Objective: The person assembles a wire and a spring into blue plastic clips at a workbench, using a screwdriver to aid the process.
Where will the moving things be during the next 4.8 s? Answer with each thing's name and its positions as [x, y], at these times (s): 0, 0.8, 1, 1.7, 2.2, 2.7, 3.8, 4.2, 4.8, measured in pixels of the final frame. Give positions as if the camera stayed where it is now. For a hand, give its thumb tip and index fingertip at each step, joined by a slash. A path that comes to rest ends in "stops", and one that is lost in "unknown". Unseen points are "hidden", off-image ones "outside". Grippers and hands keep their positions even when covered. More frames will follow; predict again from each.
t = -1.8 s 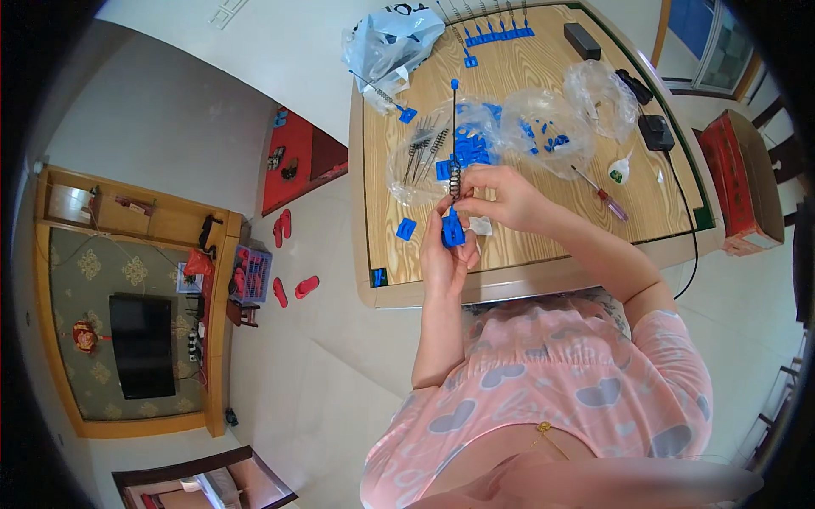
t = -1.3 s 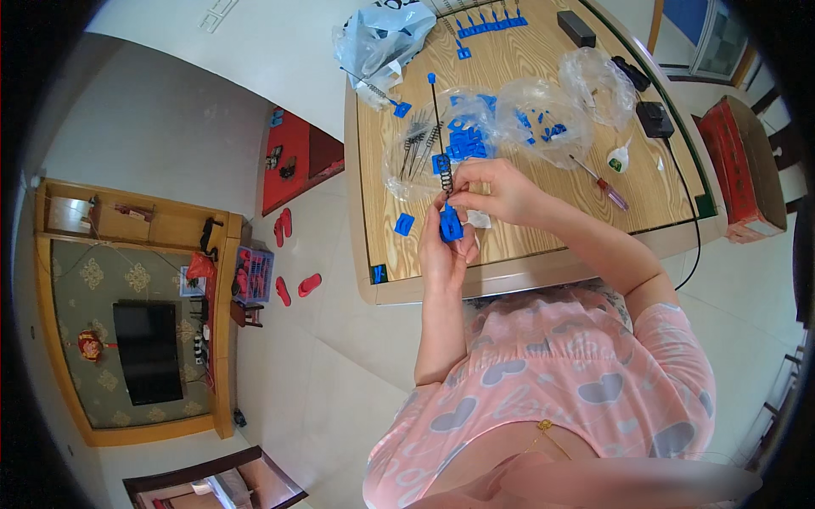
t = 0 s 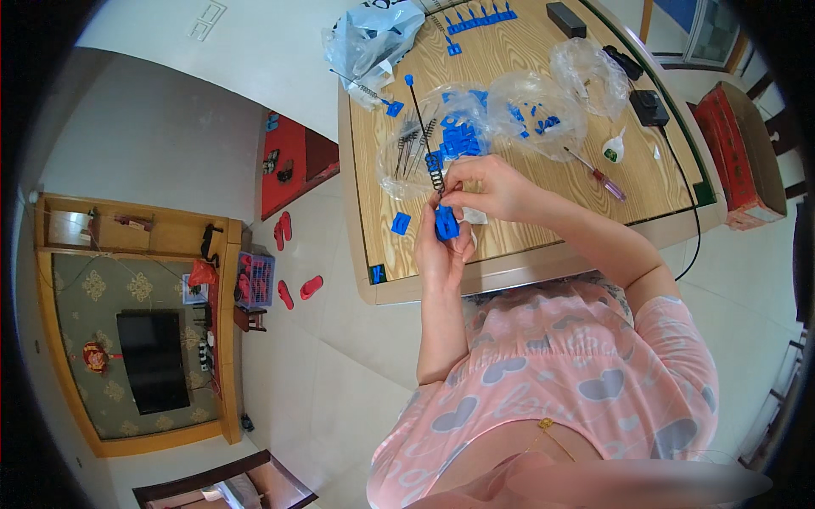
black coiled wire antenna with blue clip: [433, 169] [433, 169] [431, 169] [431, 168] [417, 164] [425, 167] [497, 166] [495, 167] [447, 161]
left hand: [424, 208]/[442, 192] [427, 207]/[447, 193] [426, 207]/[447, 194] [427, 206]/[450, 195] [440, 209]/[461, 202] [442, 208]/[461, 204] [428, 219]/[413, 194] [424, 218]/[413, 194] [435, 203]/[448, 196]
right hand: [450, 201]/[449, 196] [450, 202]/[451, 196] [450, 202]/[451, 196] [451, 202]/[450, 197] [449, 201]/[452, 197] [451, 203]/[452, 200] [467, 203]/[460, 195] [466, 203]/[459, 195] [453, 196]/[456, 191]

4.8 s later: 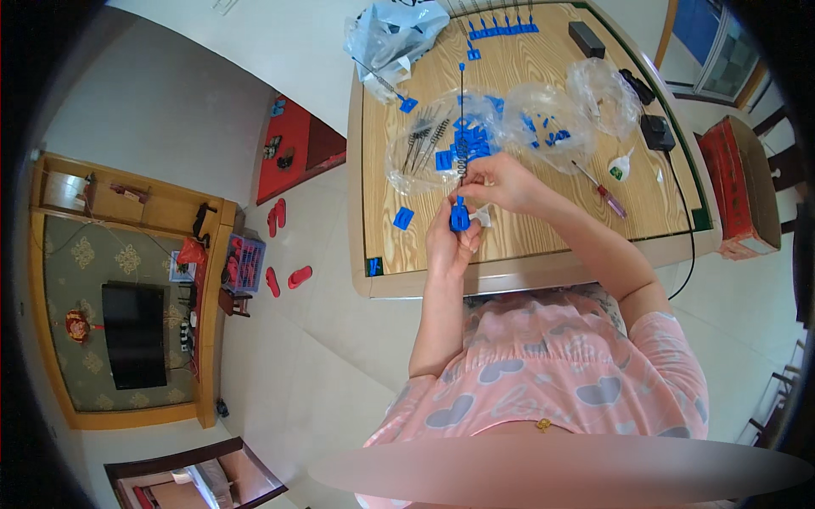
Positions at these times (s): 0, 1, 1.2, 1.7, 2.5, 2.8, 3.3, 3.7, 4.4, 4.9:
black coiled wire antenna with blue clip: [461, 160] [471, 165] [471, 165] [501, 168] [520, 182] [520, 182] [519, 180] [514, 176] [502, 172] [500, 158]
left hand: [443, 201]/[457, 195] [447, 205]/[460, 199] [445, 206]/[461, 197] [444, 206]/[453, 190] [454, 212]/[451, 193] [454, 213]/[452, 193] [454, 211]/[452, 192] [448, 211]/[447, 191] [446, 207]/[452, 192] [483, 216]/[477, 198]
right hand: [464, 195]/[466, 191] [470, 199]/[471, 196] [472, 200]/[473, 197] [481, 203]/[482, 203] [491, 211]/[488, 208] [491, 211]/[487, 208] [491, 210]/[488, 205] [505, 180]/[496, 182] [497, 186]/[491, 186] [491, 188]/[487, 187]

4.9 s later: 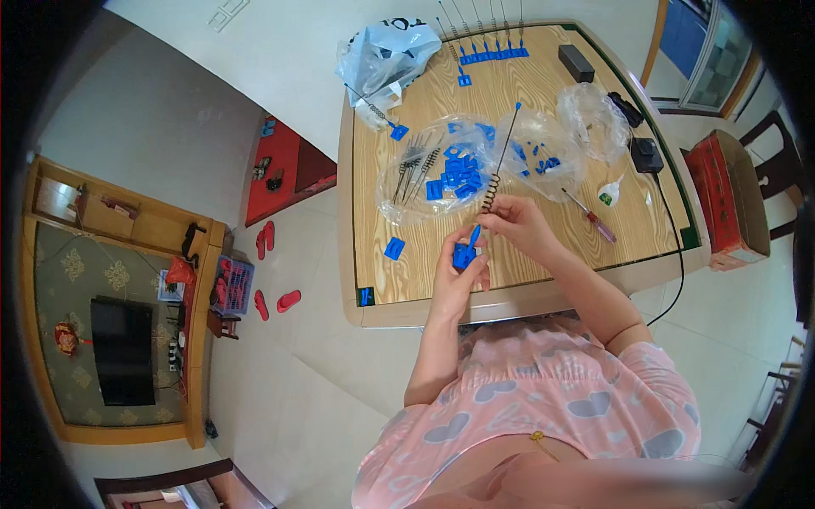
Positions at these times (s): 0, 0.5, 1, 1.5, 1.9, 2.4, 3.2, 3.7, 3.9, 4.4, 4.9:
black coiled wire antenna with blue clip: [492, 190] [494, 193] [473, 195] [414, 137] [404, 131] [461, 143] [478, 146] [449, 142] [448, 143] [449, 145] [400, 159]
left hand: [475, 248]/[468, 230] [478, 252]/[472, 232] [466, 257]/[464, 227] [429, 218]/[427, 187] [426, 209]/[431, 187] [438, 217]/[404, 184] [451, 219]/[417, 184] [450, 219]/[444, 185] [449, 220]/[444, 187] [451, 220]/[445, 187] [428, 225]/[438, 217]
right hand: [482, 220]/[478, 219] [480, 227]/[479, 226] [467, 226]/[473, 227] [420, 181]/[428, 185] [414, 171]/[426, 177] [446, 184]/[445, 182] [460, 191]/[456, 186] [451, 191]/[453, 192] [451, 194]/[453, 195] [451, 195]/[456, 197] [426, 201]/[439, 202]

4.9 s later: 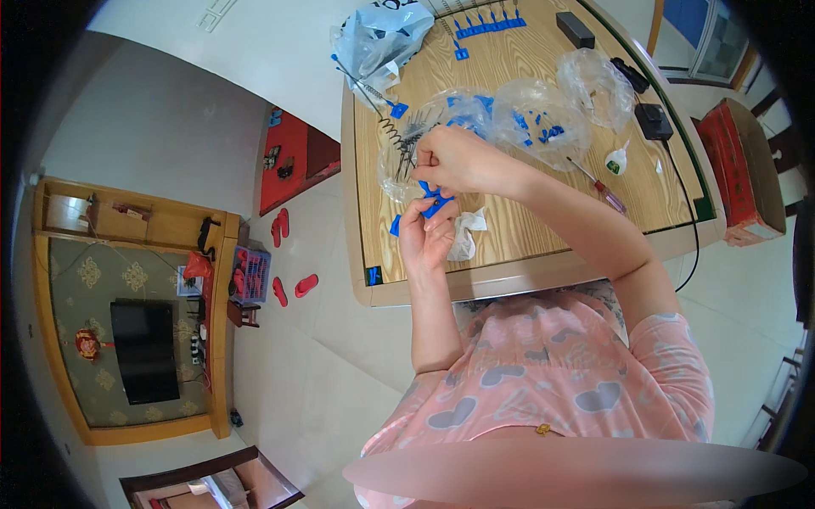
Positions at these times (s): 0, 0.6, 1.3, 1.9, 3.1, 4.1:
black coiled wire antenna with blue clip: [392, 135] [388, 141] [492, 163] [496, 158] [494, 156] [477, 125]
left hand: [426, 200]/[436, 191] [422, 202]/[433, 189] [431, 217]/[396, 202] [437, 212]/[394, 192] [439, 209]/[394, 184] [465, 218]/[428, 186]
right hand: [421, 176]/[435, 176] [417, 180]/[429, 181] [458, 202]/[455, 195] [463, 196]/[461, 190] [461, 191]/[460, 185] [460, 162]/[476, 160]

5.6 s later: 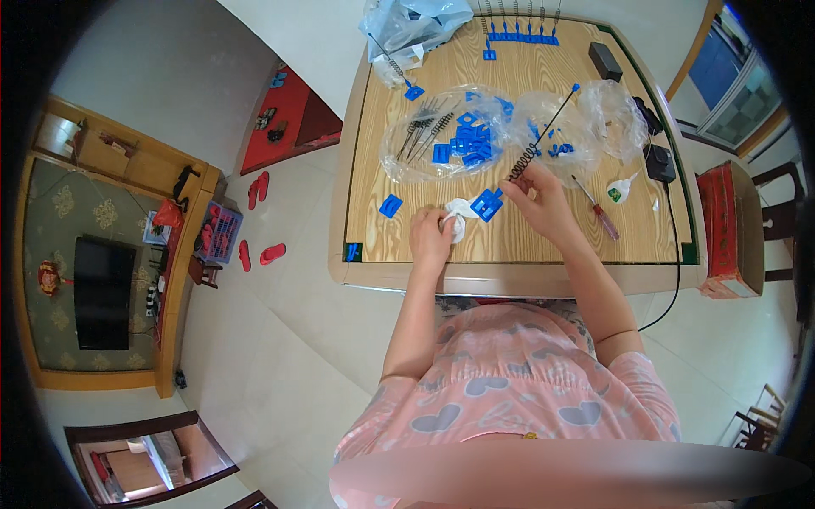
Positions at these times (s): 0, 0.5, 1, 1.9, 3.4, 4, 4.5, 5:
black coiled wire antenna with blue clip: [525, 159] [540, 152] [528, 164] [531, 239] [518, 134] [515, 138] [490, 145] [506, 181]
crumpled white tissue: [457, 218] [438, 232] [462, 226] [469, 224] [452, 236] [439, 222] [450, 224] [447, 214]
left hand: [449, 218]/[444, 213] [430, 207]/[430, 210] [459, 217]/[446, 196] [464, 222]/[461, 201] [437, 228]/[441, 219] [429, 225]/[431, 206] [461, 237]/[462, 220] [469, 218]/[464, 209]
right hand: [506, 187]/[515, 187] [503, 176]/[505, 170] [491, 184]/[495, 180] [489, 226]/[496, 220] [490, 161]/[496, 156] [489, 166]/[501, 167] [477, 182]/[493, 183] [478, 203]/[486, 201]

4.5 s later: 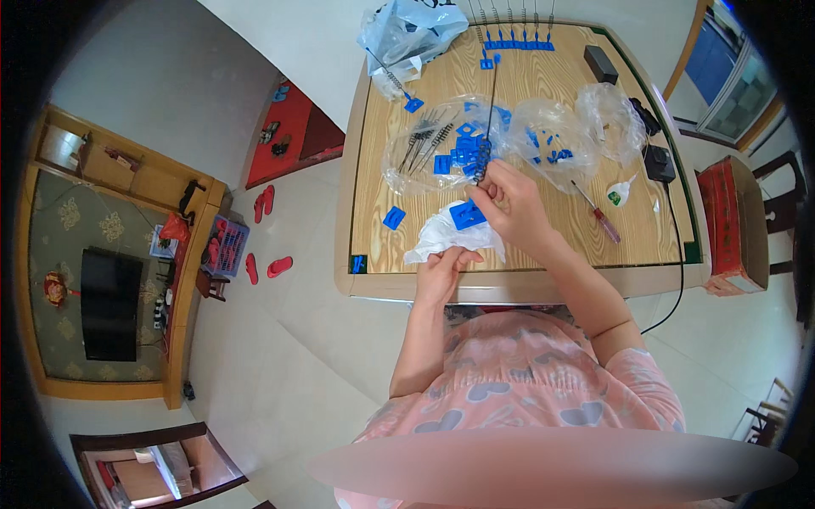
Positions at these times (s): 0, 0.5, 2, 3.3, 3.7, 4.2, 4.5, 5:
black coiled wire antenna with blue clip: [484, 155] [502, 189] [515, 210] [536, 193] [525, 196] [566, 157] [594, 154] [543, 182]
crumpled white tissue: [448, 235] [444, 227] [444, 223] [442, 224] [451, 226] [426, 230] [443, 229] [445, 234]
left hand: [461, 247]/[461, 230] [468, 228]/[463, 219] [462, 221]/[466, 215] [472, 239]/[456, 210] [471, 235]/[464, 209] [428, 228]/[437, 223] [443, 229]/[450, 235] [445, 232]/[452, 238]
right hand: [473, 193]/[489, 193] [475, 213]/[483, 210] [485, 221]/[483, 215] [497, 209]/[494, 206] [490, 216]/[491, 210] [531, 182]/[526, 179] [556, 172]/[551, 167] [531, 199]/[534, 196]

